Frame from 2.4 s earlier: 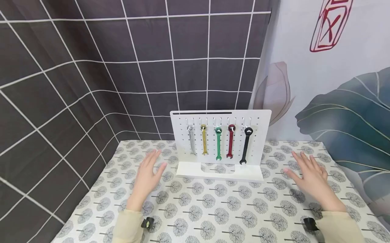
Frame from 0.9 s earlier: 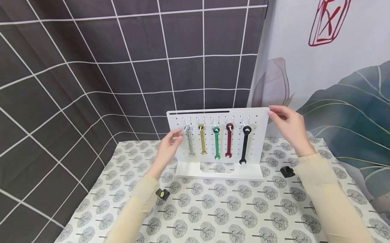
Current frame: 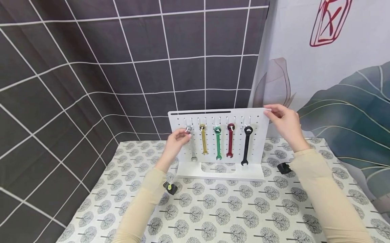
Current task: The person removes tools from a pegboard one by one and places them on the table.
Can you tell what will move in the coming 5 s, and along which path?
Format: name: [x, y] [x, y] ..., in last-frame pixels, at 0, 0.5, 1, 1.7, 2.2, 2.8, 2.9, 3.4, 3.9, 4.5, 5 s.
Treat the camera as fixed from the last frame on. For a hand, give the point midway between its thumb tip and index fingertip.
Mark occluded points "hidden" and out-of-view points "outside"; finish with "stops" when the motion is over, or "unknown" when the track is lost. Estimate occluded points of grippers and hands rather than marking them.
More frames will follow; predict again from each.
silver wrench: [192, 144] [190, 145] [190, 147] [178, 149] [163, 155] [162, 173] [162, 173] [163, 176] [167, 173] [170, 173] [170, 174]
left hand: [192, 134] [192, 134] [191, 135] [180, 136] [165, 140] [165, 154] [164, 155] [166, 157] [171, 157] [174, 160] [174, 162]

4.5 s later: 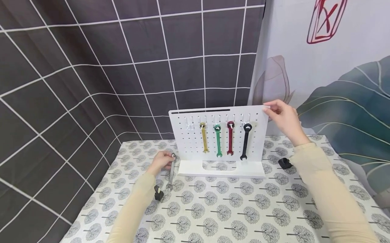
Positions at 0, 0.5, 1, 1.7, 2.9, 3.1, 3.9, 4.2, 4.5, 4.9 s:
gold wrench: [204, 138] [204, 138] [204, 138] [204, 138] [204, 138] [204, 138] [205, 142] [205, 143] [204, 145] [202, 147]
left hand: [175, 159] [175, 161] [175, 161] [178, 154] [203, 136] [206, 137] [209, 139] stops

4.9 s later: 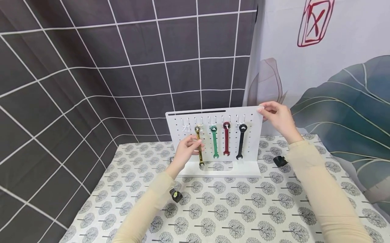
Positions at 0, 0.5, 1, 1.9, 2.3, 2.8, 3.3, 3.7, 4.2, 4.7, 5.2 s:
gold wrench: [199, 147] [198, 148] [196, 148] [172, 140] [161, 139] [154, 142] [154, 146] [156, 150] [160, 156] [161, 161] [161, 165]
left hand: [203, 141] [201, 143] [199, 142] [175, 135] [163, 133] [156, 136] [156, 140] [158, 144] [163, 151] [164, 156] [165, 161]

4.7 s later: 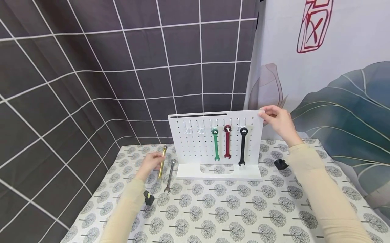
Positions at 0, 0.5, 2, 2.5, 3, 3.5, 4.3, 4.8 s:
left hand: [166, 158] [166, 162] [166, 165] [165, 165] [165, 165] [166, 155] [175, 146] [181, 146]

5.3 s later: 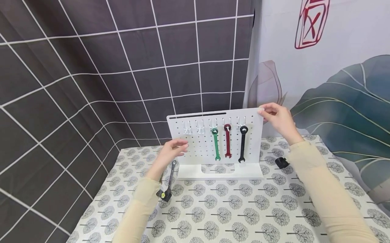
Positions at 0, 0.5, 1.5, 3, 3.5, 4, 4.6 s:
left hand: [190, 144] [198, 142] [212, 141] [218, 139] stops

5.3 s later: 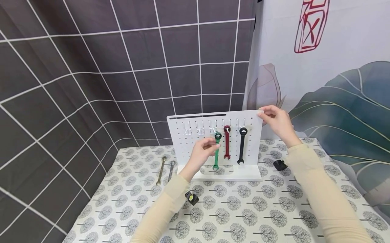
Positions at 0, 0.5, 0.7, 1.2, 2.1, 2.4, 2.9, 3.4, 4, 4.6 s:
green wrench: [217, 151] [213, 151] [210, 150] [199, 145] [160, 144] [149, 147] [145, 153] [150, 162] [153, 170] [151, 173]
left hand: [222, 144] [218, 144] [215, 142] [202, 137] [160, 137] [149, 139] [145, 143] [152, 151] [156, 159] [155, 163]

